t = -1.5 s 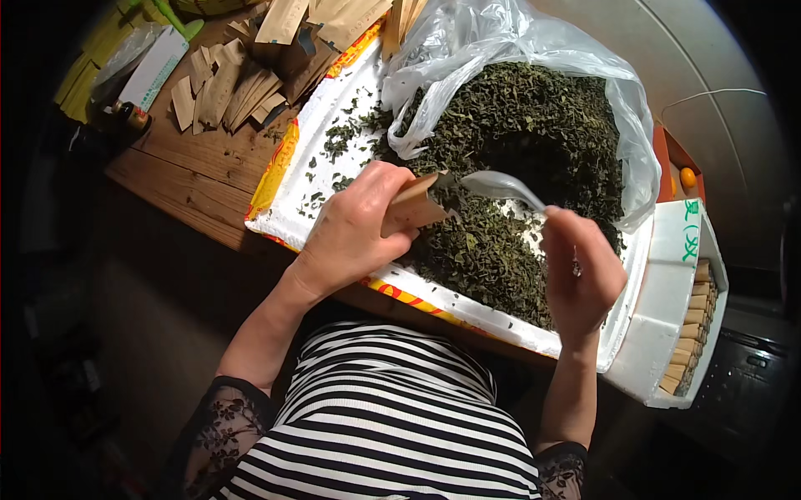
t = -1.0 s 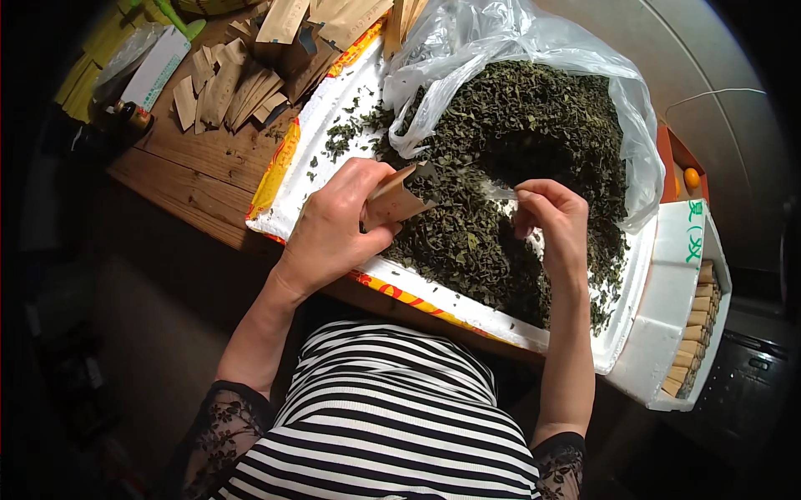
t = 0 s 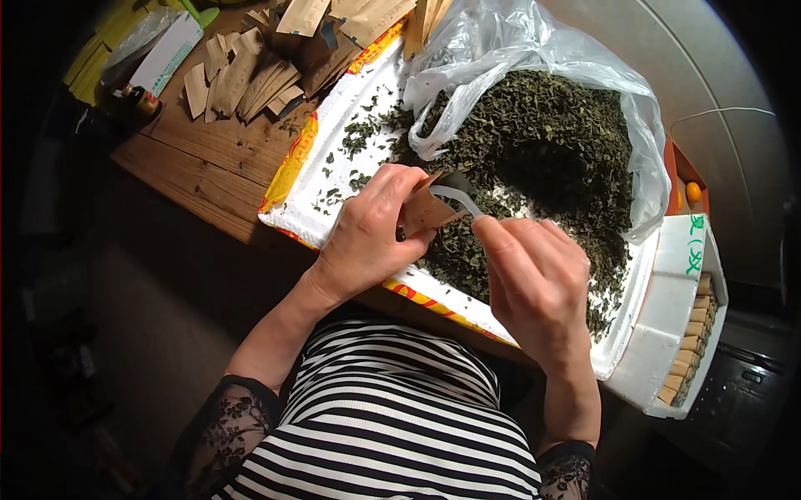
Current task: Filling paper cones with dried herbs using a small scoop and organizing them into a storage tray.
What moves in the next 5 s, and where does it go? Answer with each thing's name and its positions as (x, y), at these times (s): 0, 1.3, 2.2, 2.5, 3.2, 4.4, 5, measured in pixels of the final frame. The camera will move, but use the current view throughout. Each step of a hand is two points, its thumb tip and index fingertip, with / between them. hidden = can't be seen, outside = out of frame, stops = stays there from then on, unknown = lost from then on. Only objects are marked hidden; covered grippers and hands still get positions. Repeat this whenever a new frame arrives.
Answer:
clear plastic spoon: (459, 197) (538, 201) (548, 207) (558, 227) (570, 242) (570, 242) hidden
brown paper pouch: (428, 206) (425, 198) (434, 195) (462, 208) (700, 297) (690, 300) hidden
left hand: (424, 229)/(427, 176) (421, 237)/(422, 168) (436, 240)/(439, 174) (454, 261)/(478, 178) (550, 295)/(584, 239) (451, 196)/(465, 155) (395, 198)/(403, 163)
right hand: (490, 242)/(479, 223) (590, 246)/(591, 219) (587, 258)/(593, 235) (581, 251)/(587, 238) (708, 326)/(716, 316) (701, 305)/(707, 302) (583, 266)/(587, 261)

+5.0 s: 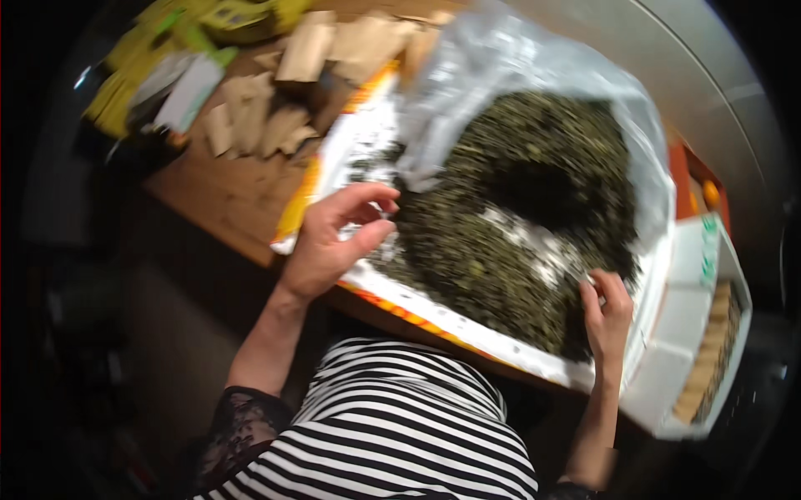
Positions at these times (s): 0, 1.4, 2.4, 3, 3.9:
clear plastic spoon: hidden (548, 249) (529, 241) (451, 240) (515, 220)
brown paper pouch: hidden (388, 219) (437, 229) (434, 236) (436, 218)
left hand: (386, 229)/(392, 197) (366, 244)/(386, 191) (413, 242)/(434, 204) (424, 254)/(433, 204) (415, 242)/(421, 204)
right hand: (587, 284)/(590, 277) (587, 273)/(587, 259) (558, 240)/(548, 234) (473, 268)/(464, 251) (547, 219)/(540, 215)

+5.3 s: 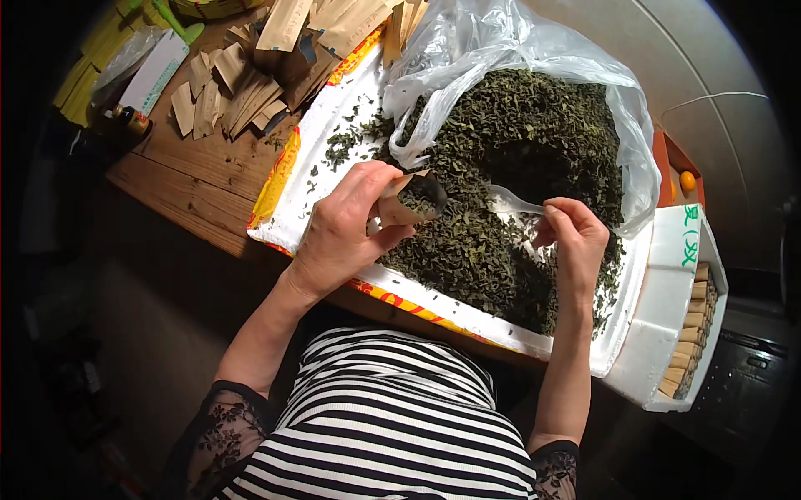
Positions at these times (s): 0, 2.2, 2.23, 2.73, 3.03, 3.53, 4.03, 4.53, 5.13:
clear plastic spoon: (516, 203) (536, 225) (536, 225) (536, 225) (536, 225) (536, 225) (536, 225) (560, 225) (537, 244)
brown paper pouch: (408, 201) (702, 288) (710, 290) (681, 317) (680, 318) hidden hidden hidden hidden
brown paper pouch: hidden hidden hidden hidden hidden hidden (246, 100) (263, 96) (360, 207)
left hand: (405, 231)/(402, 177) (526, 286)/(553, 228) (523, 283)/(547, 225) (438, 202)/(441, 155) (427, 203)/(432, 157) (399, 194)/(414, 152) (274, 149)/(273, 131) (263, 117)/(244, 92) (327, 221)/(347, 185)
right hand: (550, 204)/(542, 200) (711, 311)/(714, 306) (722, 313)/(722, 309) (696, 298)/(693, 303) (695, 302)/(693, 306) (711, 293)/(712, 286) (557, 257)/(562, 253) (570, 261)/(572, 261) (572, 267)/(575, 264)

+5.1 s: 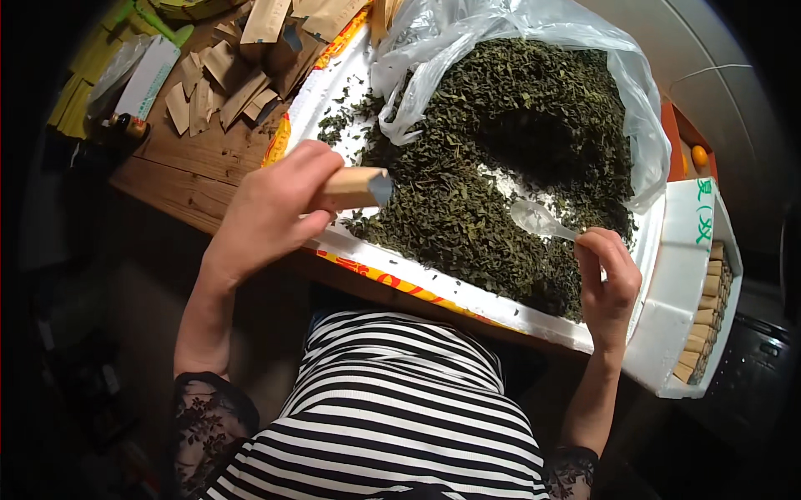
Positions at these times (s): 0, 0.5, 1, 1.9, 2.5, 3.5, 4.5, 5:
clear plastic spoon: (541, 220) (518, 219) (531, 205) (542, 196) (518, 191) (481, 175) (497, 181) (527, 177)
brown paper pouch: (350, 189) (418, 196) (454, 196) (422, 186) (434, 182) (433, 179) (405, 181) (427, 188)
left hand: (321, 205)/(338, 168) (386, 203)/(401, 180) (428, 209)/(443, 178) (398, 205)/(409, 166) (407, 206)/(416, 168) (429, 205)/(431, 157) (412, 222)/(403, 157) (423, 226)/(422, 162)
right hand: (581, 244)/(584, 241) (539, 229)/(541, 225) (556, 224)/(557, 223) (580, 221)/(575, 209) (545, 205)/(549, 199) (524, 203)/(515, 190) (526, 191)/(523, 183) (575, 200)/(574, 186)

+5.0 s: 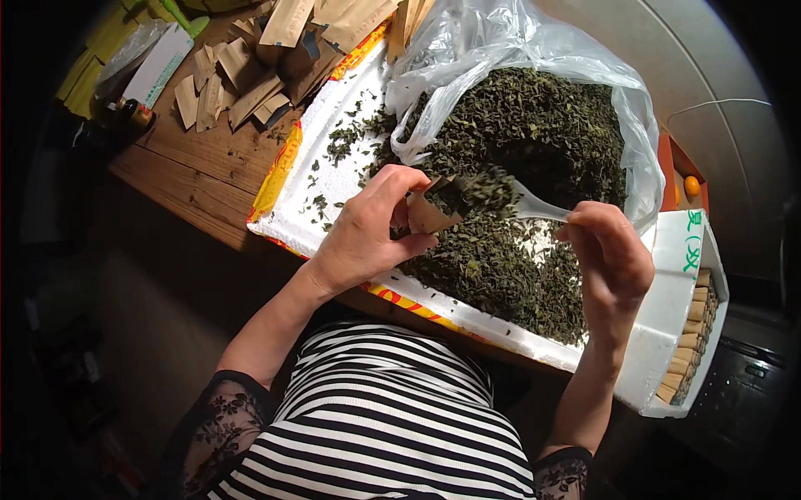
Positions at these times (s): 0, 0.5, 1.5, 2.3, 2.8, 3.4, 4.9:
clear plastic spoon: (528, 204) (476, 204) (478, 205) (534, 212) stops
brown paper pouch: (433, 207) (433, 215) (419, 208) (481, 214) (534, 240) (686, 340) hidden
left hand: (424, 243)/(428, 182) (431, 243)/(435, 187) (428, 243)/(421, 180) (477, 262)/(494, 197) (494, 276)/(533, 217) (443, 211)/(457, 173) (387, 200)/(396, 167)
right hand: (571, 228)/(572, 215) (512, 261)/(511, 240) (540, 246)/(542, 238) (542, 241)/(551, 217) (557, 281)/(572, 271) (704, 327)/(703, 328) (563, 262)/(567, 253)

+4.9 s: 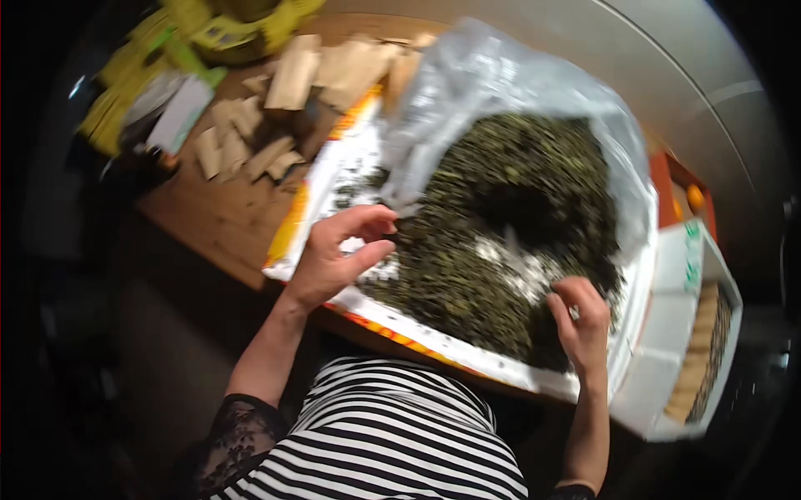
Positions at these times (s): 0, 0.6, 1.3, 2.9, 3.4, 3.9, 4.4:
clear plastic spoon: (516, 250) (516, 250) (516, 250) (434, 247) (513, 257) (486, 259) (445, 259)
brown paper pouch: (294, 75) (302, 68) (333, 116) (399, 249) (357, 222) (404, 246) (416, 252)
left hand: (385, 249)/(391, 219) (311, 86)/(286, 69) (313, 133)/(314, 111) (385, 270)/(390, 231) (333, 227)/(340, 210) (377, 255)/(384, 232) (400, 274)/(403, 238)
right hand: (555, 296)/(559, 287) (546, 291)/(547, 286) (552, 289)/(555, 286) (472, 268)/(464, 260) (549, 278)/(541, 269) (511, 272)/(508, 268) (474, 291)/(471, 277)

